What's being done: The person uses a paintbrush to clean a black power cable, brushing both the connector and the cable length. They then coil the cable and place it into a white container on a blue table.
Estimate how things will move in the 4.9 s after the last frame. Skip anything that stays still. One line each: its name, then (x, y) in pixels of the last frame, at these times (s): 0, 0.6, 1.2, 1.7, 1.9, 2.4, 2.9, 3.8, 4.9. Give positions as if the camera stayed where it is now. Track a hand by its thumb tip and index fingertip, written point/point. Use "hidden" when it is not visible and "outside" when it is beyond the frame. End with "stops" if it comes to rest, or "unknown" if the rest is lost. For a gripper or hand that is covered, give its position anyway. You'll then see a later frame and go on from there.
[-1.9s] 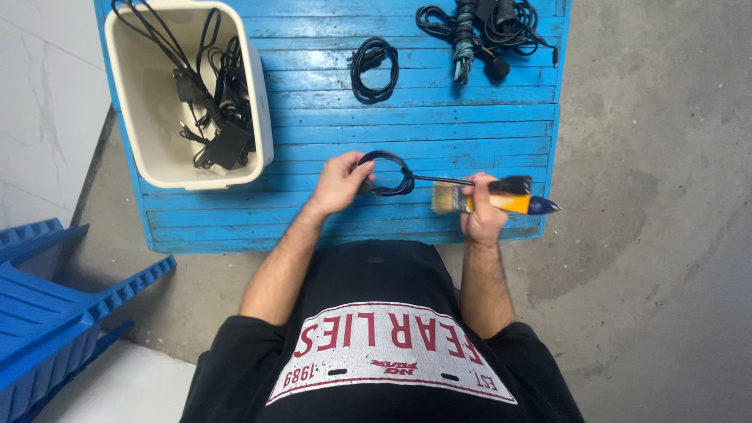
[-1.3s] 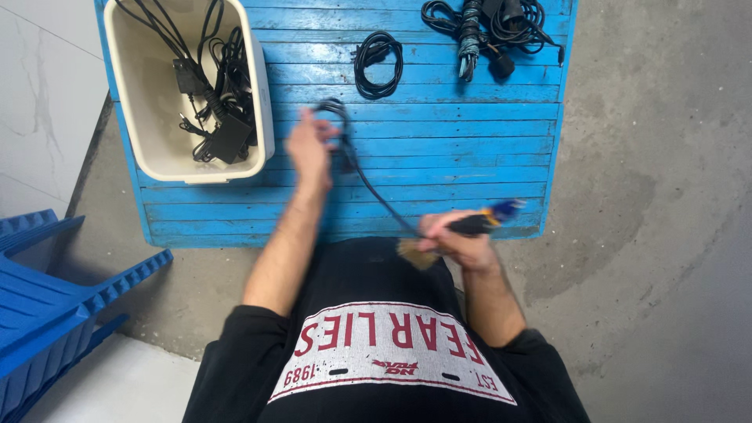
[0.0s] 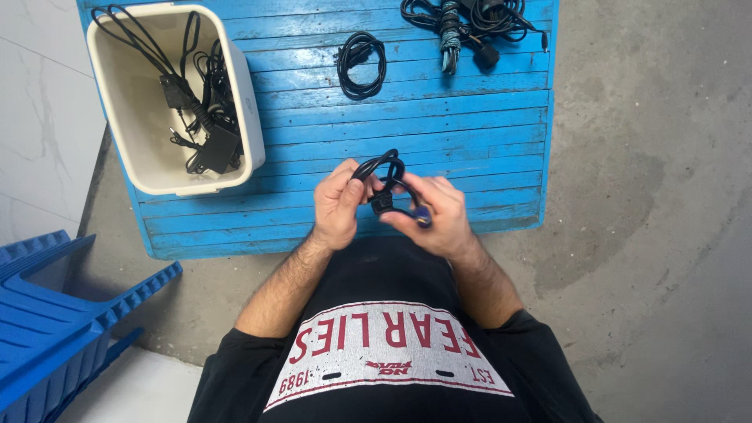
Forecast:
black power cable: (388, 179) (375, 183) (385, 180) (405, 168) (398, 161) (376, 167) (365, 156) (379, 160) (375, 178)
yellow-handled paintbrush: (422, 216) (434, 191) (402, 197) (498, 177) (494, 169) (434, 189) (485, 185) (494, 178) (421, 202)
left hand: (356, 181)/(374, 187) (334, 152)/(359, 173) (349, 141)/(371, 146) (368, 160)/(375, 167) (362, 155)/(367, 163) (349, 151)/(348, 153) (329, 148)/(343, 157) (292, 140)/(307, 146) (389, 186)/(397, 171)
right hand: (386, 218)/(400, 172) (403, 200)/(390, 181) (375, 207)/(386, 196) (484, 166)/(476, 177) (465, 155)/(479, 153) (430, 180)/(421, 176) (466, 164)/(462, 170) (497, 149)/(488, 153) (405, 192)/(409, 186)

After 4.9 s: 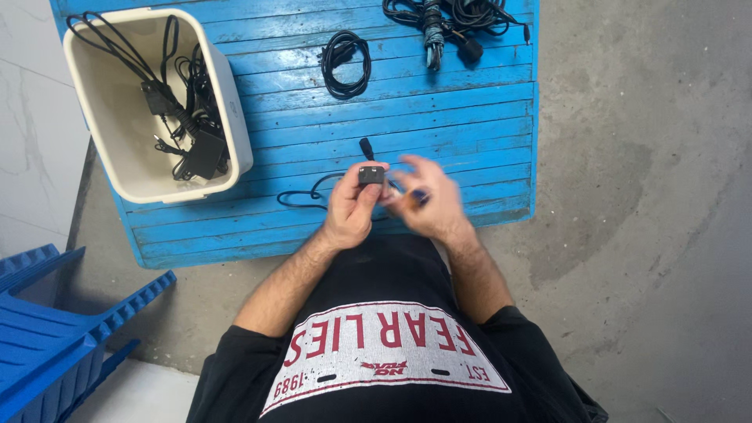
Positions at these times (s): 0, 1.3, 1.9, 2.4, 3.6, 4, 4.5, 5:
black power cable: (367, 177) (386, 191) (378, 168) (370, 186) (385, 206) (389, 198) (375, 227) (364, 204)
yellow-handled paintbrush: (414, 200) (479, 258) (461, 225) (470, 234) (482, 248) (484, 250) (511, 209) (467, 232)
left hand: (380, 185)/(388, 169) (377, 202)/(381, 177) (366, 201)/(375, 179) (372, 196)/(375, 187) (376, 212)/(385, 192) (376, 221)/(388, 202) (373, 234)/(380, 224) (362, 214)/(371, 212)
right hand: (397, 190)/(401, 184) (454, 248)/(463, 233) (435, 216)/(443, 205) (435, 214)/(442, 203) (454, 234)/(464, 219) (452, 245)/(456, 233) (471, 217)/(469, 200) (430, 246)/(437, 233)

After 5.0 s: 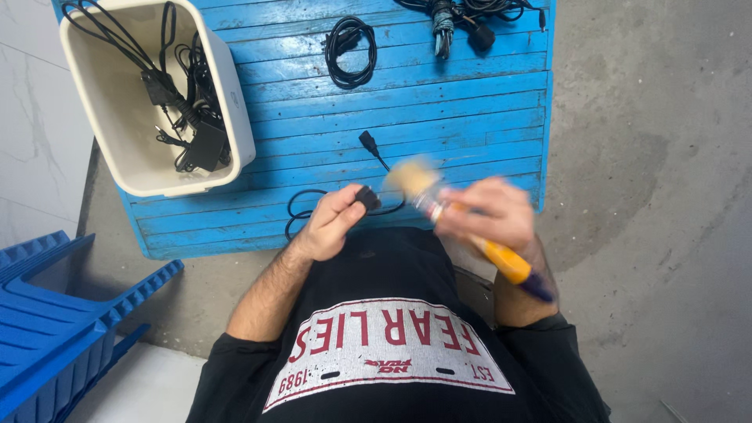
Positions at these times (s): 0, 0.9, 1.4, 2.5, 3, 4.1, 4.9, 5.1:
black power cable: (367, 199) (374, 222) (376, 219) (384, 200) (360, 203) (370, 200) (362, 186) (361, 194)
yellow-handled paintbrush: (472, 230) (509, 205) (502, 234) (464, 289) (459, 243) (432, 282) (429, 279) (454, 299)
left hand: (365, 208)/(374, 206) (364, 228)/(376, 223) (369, 229)/(378, 217) (374, 214)/(384, 193) (352, 206)/(362, 186) (359, 197)/(361, 184) (353, 195)/(354, 182) (352, 197)/(352, 185)
right hand: (434, 243)/(441, 230) (474, 203)/(475, 182) (470, 239)/(465, 217) (429, 282)/(431, 275) (431, 240)/(438, 224) (409, 287)/(423, 285) (415, 264)/(421, 252) (424, 276)/(435, 268)

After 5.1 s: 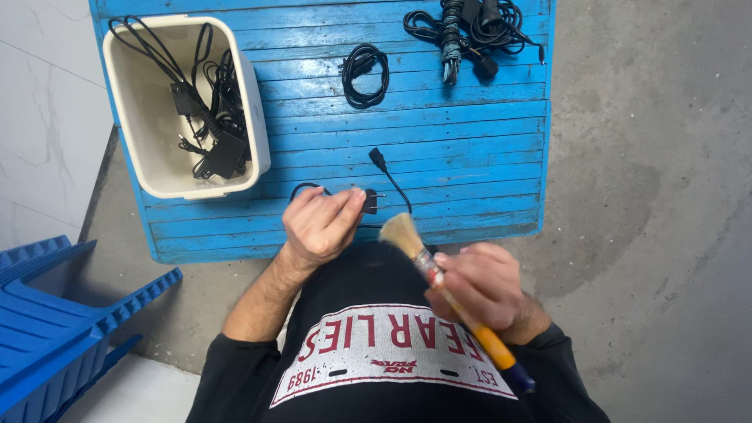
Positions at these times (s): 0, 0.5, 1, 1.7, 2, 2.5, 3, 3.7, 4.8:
black power cable: (369, 201) (373, 204) (369, 206) (372, 191) (385, 200) (392, 207) (383, 203) (383, 209) (386, 215)
yellow-handled paintbrush: (456, 301) (443, 294) (462, 267) (462, 236) (496, 226) (503, 241) (459, 273) (491, 262) (506, 213)
left hand: (360, 204)/(361, 192) (364, 207)/(367, 195) (360, 212)/(362, 192) (361, 185)/(385, 184) (374, 204)/(384, 211) (390, 216)/(396, 205) (388, 213)/(388, 197) (377, 216)/(387, 205) (377, 211)/(394, 207)
right hand: (427, 279)/(438, 271) (423, 268)/(427, 256) (429, 257)/(432, 241) (440, 218)/(446, 210) (463, 211)/(463, 211) (485, 217)/(496, 205) (435, 258)/(441, 238) (446, 255)/(450, 235) (494, 217)/(485, 200)

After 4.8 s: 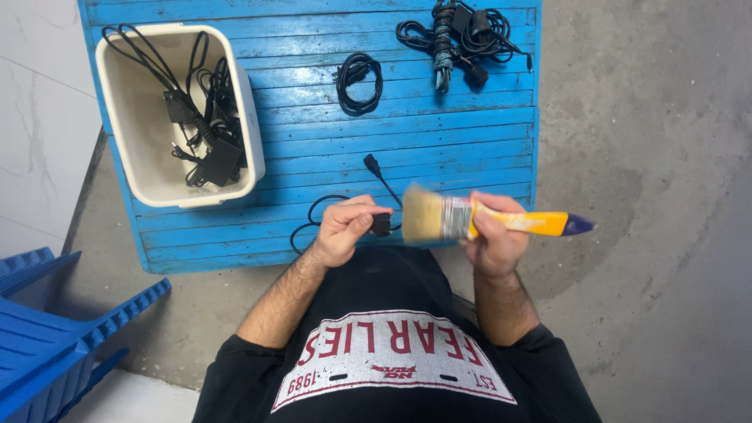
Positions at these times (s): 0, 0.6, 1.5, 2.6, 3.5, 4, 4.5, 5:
black power cable: (380, 223) (380, 211) (377, 206) (372, 203) (371, 205) (372, 195) (376, 193) (378, 194)
yellow-handled paintbrush: (496, 220) (473, 266) (465, 287) (455, 273) (470, 275) (451, 255) stops
left hand: (370, 219)/(387, 215) (381, 218)/(381, 204) (378, 210)/(374, 195) (374, 210)/(370, 194) (370, 209)/(367, 195) (370, 213)/(377, 180) (371, 212)/(375, 175) (372, 210)/(379, 179)
right hand: (484, 224)/(475, 207) (454, 247)/(463, 236) (432, 268)/(442, 252) (431, 255)/(435, 239) (433, 256)/(440, 241) (434, 243)/(442, 229) (430, 229)/(442, 214) (427, 239)/(433, 224)

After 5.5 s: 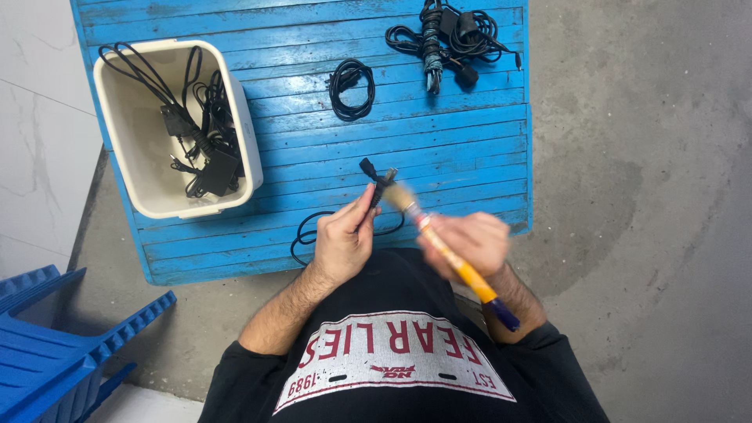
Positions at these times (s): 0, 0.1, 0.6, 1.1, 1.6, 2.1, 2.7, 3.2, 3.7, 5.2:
yellow-handled paintbrush: (449, 254) (450, 262) (449, 261) (449, 264) (449, 264) (451, 262) (448, 254) (457, 247) (479, 224) (459, 250)
left hand: (373, 212)/(375, 184) (372, 214)/(377, 185) (371, 216)/(364, 176) (372, 217)/(368, 178) (369, 220)/(366, 181) (369, 219)/(369, 182) (366, 220)/(369, 186) (355, 204)/(362, 193) (364, 205)/(377, 208) (363, 209)/(385, 202)
right hand: (423, 242)/(431, 227) (419, 248)/(428, 238) (417, 249)/(426, 238) (419, 248)/(430, 242) (416, 255)/(420, 238) (421, 246)/(429, 237) (425, 247)/(433, 246) (434, 226)/(438, 217) (458, 209)/(460, 212) (432, 243)/(440, 237)

